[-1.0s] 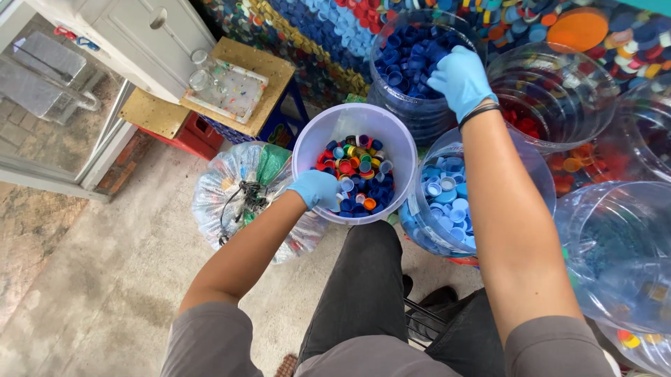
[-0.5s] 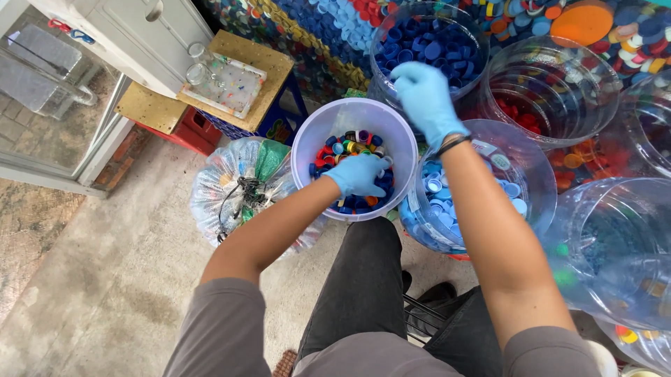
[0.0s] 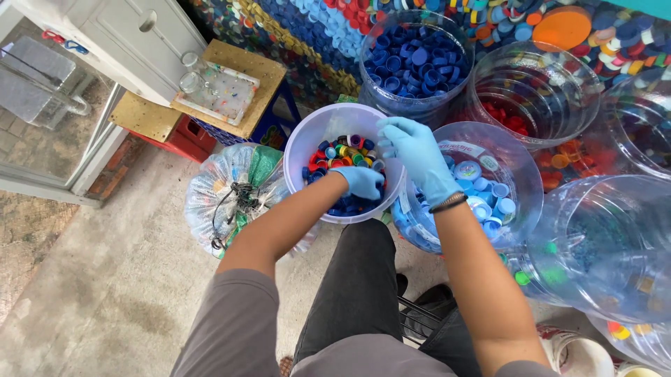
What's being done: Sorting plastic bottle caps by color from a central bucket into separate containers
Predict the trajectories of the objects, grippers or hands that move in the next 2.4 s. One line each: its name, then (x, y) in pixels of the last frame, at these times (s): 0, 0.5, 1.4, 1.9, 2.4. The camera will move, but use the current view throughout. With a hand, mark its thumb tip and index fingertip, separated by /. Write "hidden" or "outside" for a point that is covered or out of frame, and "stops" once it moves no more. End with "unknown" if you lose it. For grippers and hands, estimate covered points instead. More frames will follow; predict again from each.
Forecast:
handful of dark blue bottle caps: hidden (362, 153) (361, 156) (428, 72) hidden
left hand: (384, 192)/(384, 184) (373, 134)/(375, 137) (370, 165)/(378, 135) (345, 162)/(342, 146) (325, 196)/(326, 197)
right hand: (386, 125)/(380, 121) (373, 130)/(365, 131) (375, 132)/(355, 135) (445, 48)/(434, 55) (435, 22)/(429, 30)

